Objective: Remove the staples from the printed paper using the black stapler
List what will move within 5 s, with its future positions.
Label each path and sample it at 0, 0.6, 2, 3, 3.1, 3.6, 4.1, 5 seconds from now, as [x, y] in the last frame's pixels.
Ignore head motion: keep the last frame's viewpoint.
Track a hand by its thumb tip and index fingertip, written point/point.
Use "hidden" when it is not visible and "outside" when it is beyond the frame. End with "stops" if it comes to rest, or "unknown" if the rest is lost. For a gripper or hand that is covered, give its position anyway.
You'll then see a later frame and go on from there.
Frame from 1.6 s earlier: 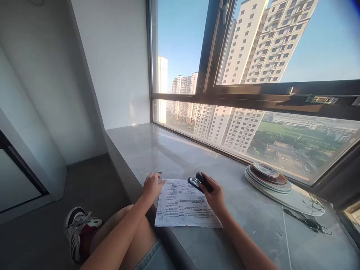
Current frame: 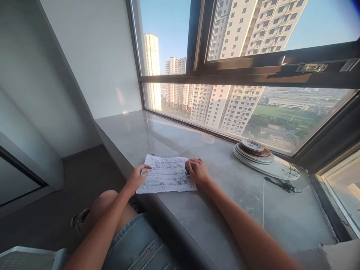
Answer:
black stapler: [188, 168] [188, 168] [186, 170] [201, 155] [189, 161] [180, 168] [179, 168] [178, 166]
left hand: [150, 171]/[151, 169] [155, 172]/[156, 168] [155, 172]/[157, 168] [160, 176]/[162, 173] [158, 173]/[160, 171] [159, 172]/[164, 171] [159, 163]/[164, 161] [163, 163]/[168, 161]
right hand: [187, 162]/[189, 171] [187, 162]/[190, 170] [186, 164]/[189, 171] [201, 158]/[203, 154] [192, 163]/[193, 159] [188, 162]/[183, 165] [183, 168]/[181, 164] [182, 169]/[181, 163]

